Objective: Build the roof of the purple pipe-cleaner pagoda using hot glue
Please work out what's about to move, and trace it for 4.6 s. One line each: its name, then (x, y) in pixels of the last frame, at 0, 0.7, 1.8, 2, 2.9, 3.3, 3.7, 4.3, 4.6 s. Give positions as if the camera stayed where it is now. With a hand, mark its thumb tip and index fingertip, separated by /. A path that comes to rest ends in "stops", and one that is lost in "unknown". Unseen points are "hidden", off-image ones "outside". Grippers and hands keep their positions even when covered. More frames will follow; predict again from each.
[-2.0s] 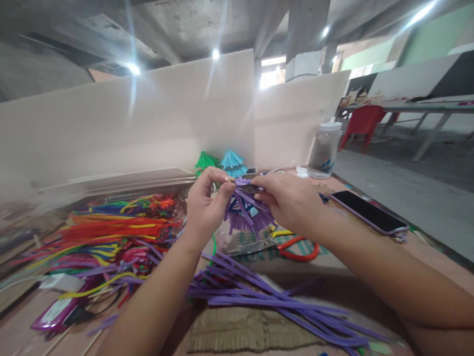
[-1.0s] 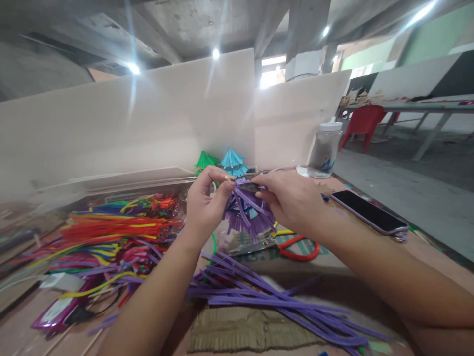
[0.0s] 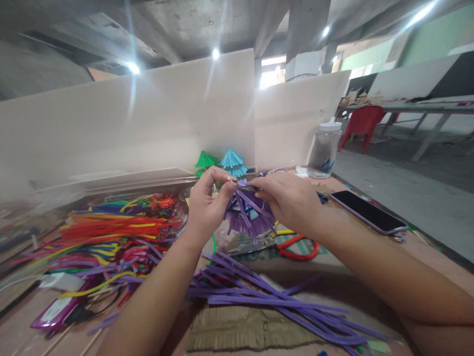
purple pipe-cleaner pagoda: (247, 211) (246, 210) (247, 210) (248, 210) (247, 209) (247, 209) (242, 208) (235, 212) (235, 211)
small metal tweezers: (252, 188) (251, 187) (252, 187) (253, 188) (252, 187) (253, 188) (257, 189) (258, 195) (259, 195)
right hand: (258, 190)/(251, 188) (258, 190)/(252, 187) (258, 190)/(253, 187) (257, 191)/(251, 187) (258, 190)/(252, 187) (257, 189)/(252, 188) (260, 183)/(256, 172) (266, 192)/(265, 186) (265, 198)/(264, 192)

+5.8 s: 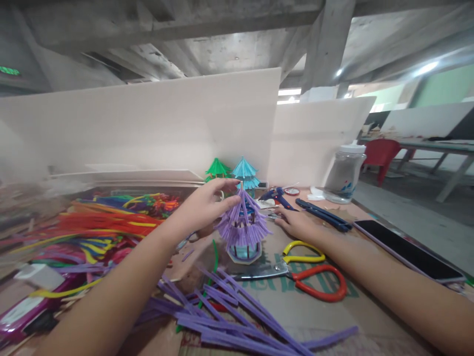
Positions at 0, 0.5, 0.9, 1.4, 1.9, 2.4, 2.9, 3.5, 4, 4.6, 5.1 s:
left hand: (241, 197)/(240, 183) (230, 193)/(220, 204) (207, 225)/(207, 230) (219, 271)/(223, 266) (220, 259)/(216, 263) (223, 270)/(221, 269) (219, 274)/(214, 277) (229, 283)/(238, 285) (232, 281)/(243, 289) (231, 286)/(241, 291) (228, 339)/(254, 346)

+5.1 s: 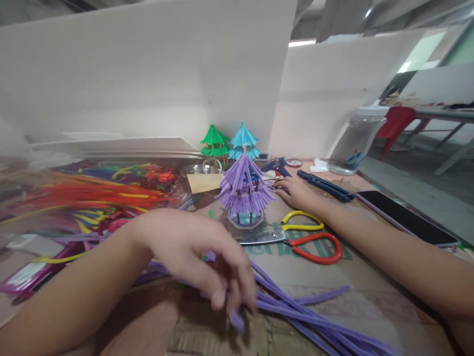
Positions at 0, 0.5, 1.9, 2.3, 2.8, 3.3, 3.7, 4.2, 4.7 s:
long purple pipe cleaner: hidden hidden (303, 200) (312, 222) (377, 219) outside (313, 226) (301, 223) (305, 232)
left hand: (224, 301)/(251, 307) (222, 236)/(225, 243) (206, 143)/(209, 138) (262, 167)/(275, 164) (249, 142)/(247, 141) (251, 154)/(251, 158) stops
right hand: (276, 189)/(273, 187) (276, 189)/(274, 188) (292, 160)/(288, 174) (280, 194)/(280, 211) (333, 162)/(328, 202) outside/(396, 123) (277, 190)/(291, 206) (260, 179)/(270, 193) (265, 187)/(274, 199)

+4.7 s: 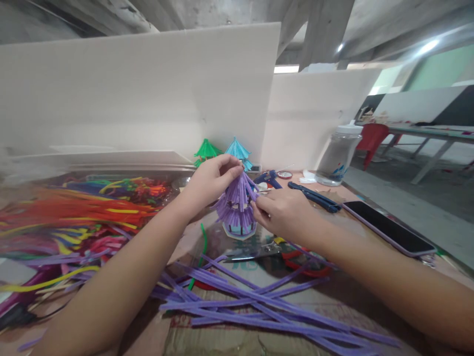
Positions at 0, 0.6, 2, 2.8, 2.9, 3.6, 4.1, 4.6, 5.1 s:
long purple pipe cleaner: (295, 245) (296, 247) (298, 249) (297, 249) (297, 249) (298, 249) (293, 249) (283, 246) (289, 242)
right hand: (255, 202)/(264, 213) (255, 203)/(263, 215) (254, 206)/(262, 216) (255, 205)/(263, 217) (255, 205)/(263, 216) (255, 204)/(262, 214) (249, 205)/(261, 214) (252, 215)/(266, 230) (253, 206)/(259, 211)

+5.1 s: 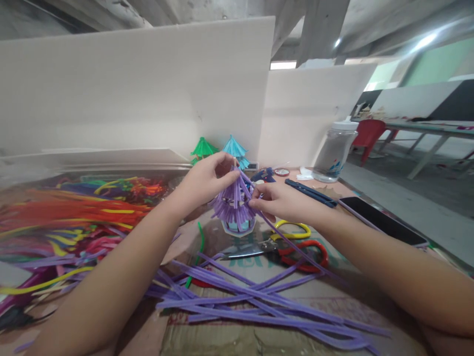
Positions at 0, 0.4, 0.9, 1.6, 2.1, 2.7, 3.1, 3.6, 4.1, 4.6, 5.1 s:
blue hot glue gun: (264, 175) (264, 175) (264, 175) (264, 175) (264, 175) (269, 178) (281, 160) (285, 152) (270, 171) (271, 177) (274, 176)
long purple pipe cleaner: (285, 238) (286, 237) (282, 240) (280, 241) (193, 222) stops
left hand: (239, 172)/(235, 172) (239, 173)/(236, 172) (238, 171)/(239, 169) (239, 155)/(242, 175) (224, 154)/(226, 156) (240, 170)/(240, 168) (236, 165)/(234, 170) (232, 163)/(227, 171) (233, 164)/(229, 173) stops
right hand: (250, 204)/(255, 208) (247, 202)/(255, 210) (247, 201)/(253, 206) (253, 200)/(263, 207) (273, 184)/(282, 190) (274, 190)/(274, 176) (278, 172)/(281, 169) (272, 172)/(268, 170) (267, 192)/(275, 187) (268, 195)/(266, 185) (264, 194)/(269, 185)

